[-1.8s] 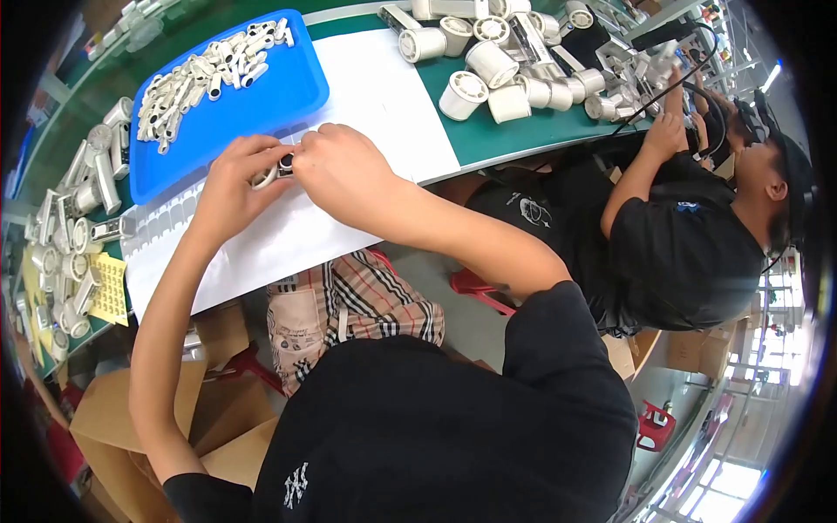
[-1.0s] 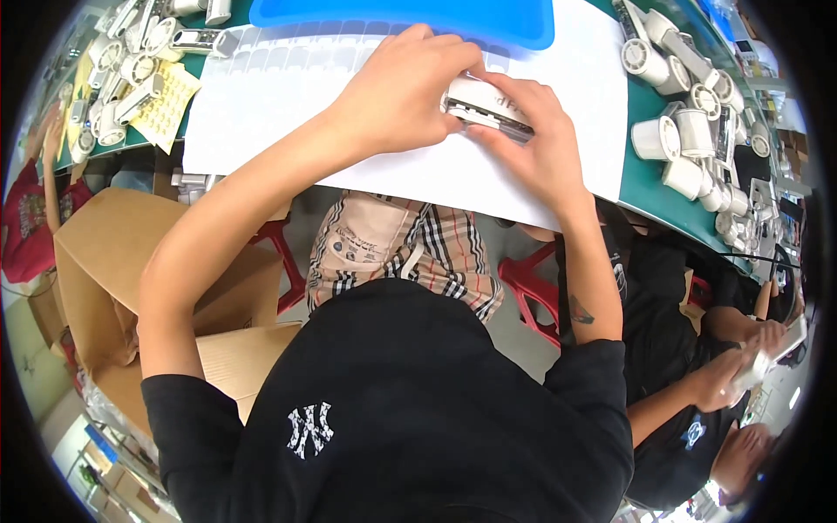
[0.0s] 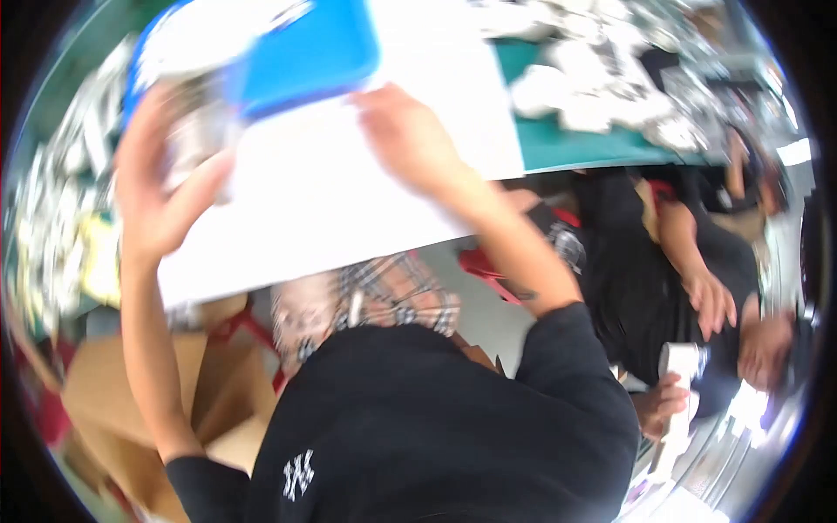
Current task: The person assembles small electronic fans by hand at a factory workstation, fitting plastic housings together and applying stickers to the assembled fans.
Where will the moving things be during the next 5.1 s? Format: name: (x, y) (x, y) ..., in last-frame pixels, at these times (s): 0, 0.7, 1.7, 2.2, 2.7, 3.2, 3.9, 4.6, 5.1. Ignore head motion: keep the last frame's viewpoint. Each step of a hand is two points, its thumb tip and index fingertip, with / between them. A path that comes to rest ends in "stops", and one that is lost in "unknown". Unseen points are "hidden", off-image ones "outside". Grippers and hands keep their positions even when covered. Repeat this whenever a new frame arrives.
white handheld mini fan: (196, 111) (235, 160) (217, 214) (172, 229) (202, 122) (298, 163) (342, 166) stops
gray sticker: hidden hidden hidden hidden hidden (462, 96) (338, 169) (326, 167) (318, 175)
left hand: (208, 162)/(186, 99) (232, 151)/(247, 85) (124, 185)/outside unknown
right hand: (369, 116)/(355, 101) (344, 113)/(348, 108) (310, 72)/(311, 70) (314, 80)/(313, 61) (313, 76)/(321, 59) (471, 106)/(515, 35) (343, 178)/(353, 52) (334, 178)/(348, 53) (330, 187)/(337, 65)

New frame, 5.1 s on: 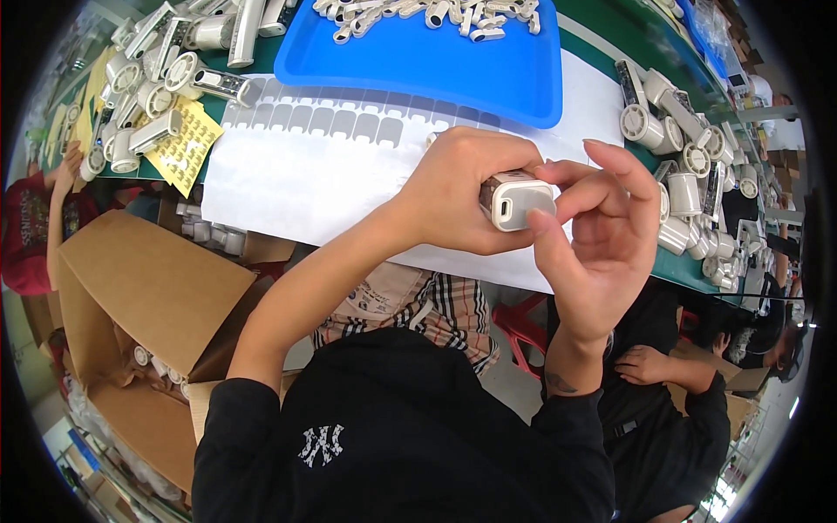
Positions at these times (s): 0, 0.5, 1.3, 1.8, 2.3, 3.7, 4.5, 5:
white handheld mini fan: (514, 200) (514, 151) (100, 108) hidden hidden hidden hidden hidden
white handheld mini fan: (637, 114) (637, 114) (637, 114) (637, 114) (635, 101) (479, 181) (488, 173) (495, 173)
gray sticker: (531, 205) (524, 148) hidden hidden hidden hidden hidden hidden
left hand: (539, 230)/(528, 191) (525, 184)/(524, 156) (111, 101)/(99, 86) (75, 124)/(66, 111) (232, 19)/outside (430, 209)/(469, 139) (435, 190)/(461, 136) (438, 198)/(476, 141)
right hand: (530, 218)/(589, 139) (588, 166)/(555, 134) (549, 196)/(548, 182) (651, 181)/(661, 160) (631, 118)/(648, 102) (502, 34)/(491, 23) (492, 42)/(486, 26) (513, 30)/(503, 15)

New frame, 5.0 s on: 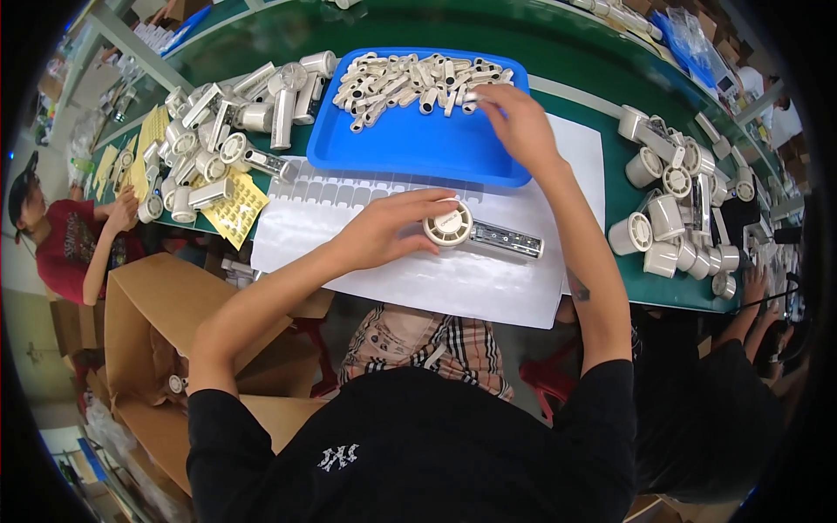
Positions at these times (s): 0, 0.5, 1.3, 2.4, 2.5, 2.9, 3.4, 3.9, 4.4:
white handheld mini fan: (477, 230) (475, 230) (470, 227) (481, 237) (480, 239) (474, 236) (476, 260) (476, 256) (480, 252)
small white plastic button panel: (473, 97) (553, 190) (529, 227) (505, 231) (506, 232) (497, 226) hidden hidden hidden
left hand: (433, 254)/(457, 205) (441, 254)/(454, 209) (440, 246)/(454, 202) (485, 243)/(492, 217) (486, 244)/(494, 219) (483, 238)/(492, 214) (468, 250)/(479, 222) (473, 248)/(470, 223) (478, 255)/(474, 223)
right hand: (486, 104)/(477, 92) (543, 209)/(536, 171) (531, 245)/(531, 222) (516, 244)/(511, 224) (515, 243)/(512, 224) (515, 243)/(511, 230) (489, 268)/(493, 224) (483, 262)/(492, 222) (491, 256)/(495, 217)

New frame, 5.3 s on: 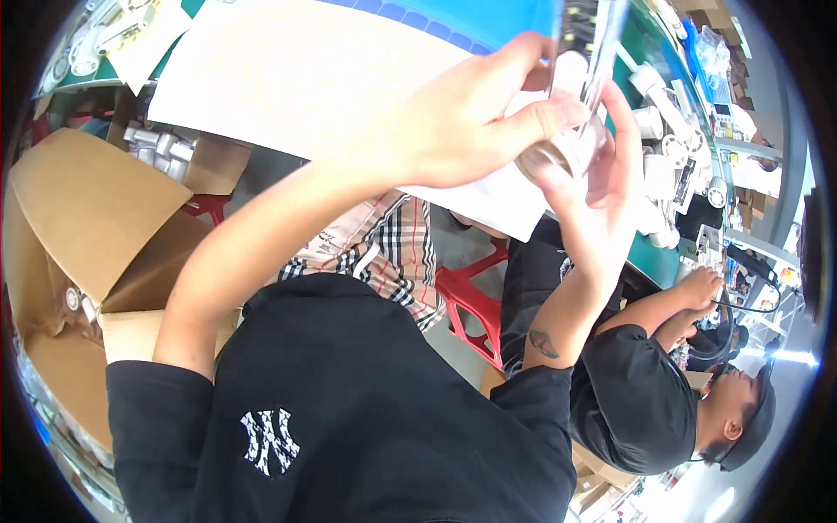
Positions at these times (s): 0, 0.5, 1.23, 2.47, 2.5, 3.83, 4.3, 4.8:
white handheld mini fan: (572, 105) (513, 130) (514, 130) (526, 155) (527, 149) (489, 114) (484, 115) (561, 129)
small white plastic button panel: (569, 78) hidden hidden hidden hidden hidden hidden (569, 112)
left hand: (571, 119)/(572, 66) (499, 128)/(518, 89) (493, 128)/(513, 88) (505, 148)/(504, 118) (506, 148)/(506, 118) (479, 125)/(512, 93) (495, 133)/(534, 107) (542, 108)/(561, 47)
right hand: (550, 151)/(596, 85) (517, 160)/(530, 110) (509, 147)/(531, 107) (511, 164)/(532, 116) (511, 163)/(532, 114) (490, 141)/(514, 98) (495, 135)/(520, 91) (578, 125)/(577, 96)

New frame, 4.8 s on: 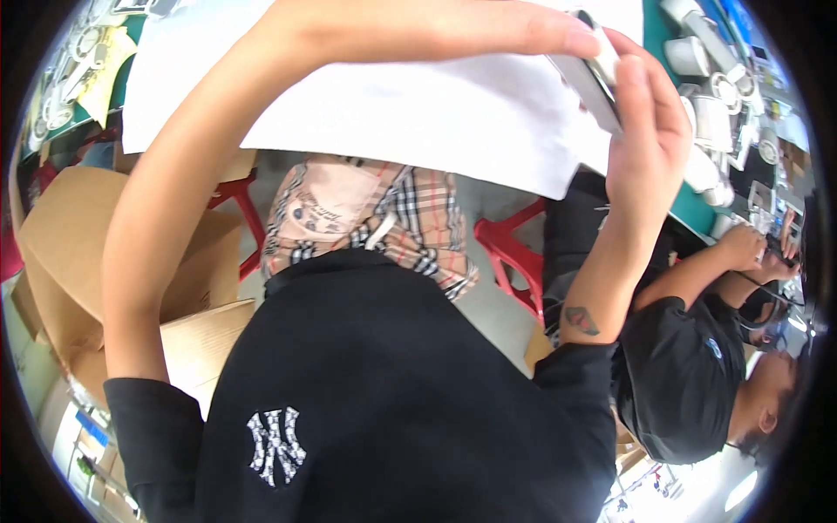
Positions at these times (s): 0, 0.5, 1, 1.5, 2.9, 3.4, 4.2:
white handheld mini fan: (591, 72) (628, 300) (591, 343) (524, 31) (513, 52) outside outside
small white plastic button panel: (599, 50) (585, 57) (570, 65) (554, 73) hidden outside hidden
left hand: (557, 44)/outside (640, 120)/(655, 114) (650, 197)/(647, 174) (517, 43)/outside (483, 50)/(475, 19) outside unknown
right hand: (614, 67)/(607, 30) (693, 504)/(671, 389) (634, 521)/(619, 433) (564, 97)/(568, 37) (511, 85)/(568, 24) (540, 67)/(536, 44) (488, 23)/(491, 4)

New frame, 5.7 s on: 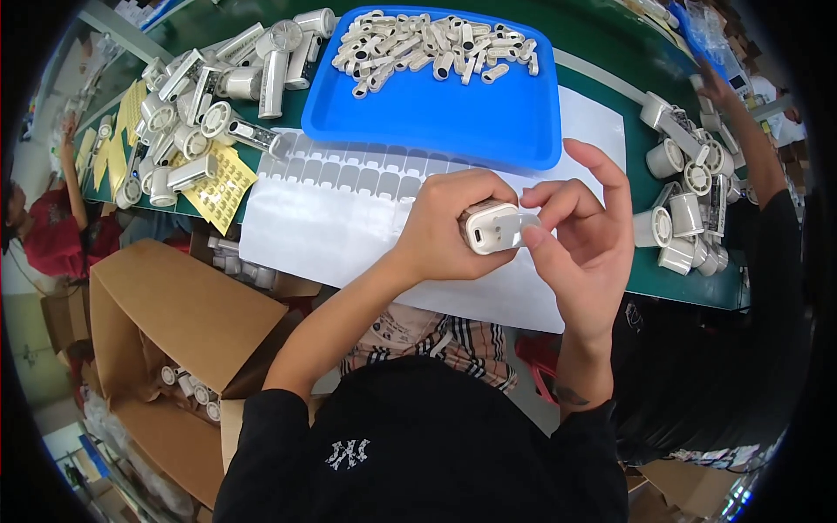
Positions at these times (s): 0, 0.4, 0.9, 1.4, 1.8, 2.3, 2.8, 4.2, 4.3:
white handheld mini fan: (489, 226) (492, 231) (490, 231) (489, 229) (493, 235) (465, 160) (109, 126) hidden hidden
gray sticker: (515, 229) (504, 238) (501, 237) (500, 233) (502, 238) (477, 156) hidden hidden hidden
left hand: (513, 247)/(505, 212) (516, 252)/(506, 219) (516, 252)/(507, 217) (517, 239)/(505, 221) (520, 244)/(509, 223) (493, 187)/(477, 164) (120, 130)/(109, 111) (183, 68)/(183, 51) (235, 79)/(233, 57)
right hand: (525, 233)/(568, 141) (516, 240)/(552, 147) (514, 243)/(545, 151) (512, 237)/(544, 152) (519, 244)/(547, 160) (569, 197)/(563, 163) (522, 217)/(524, 188) (683, 153)/(700, 136) (684, 156)/(698, 139)

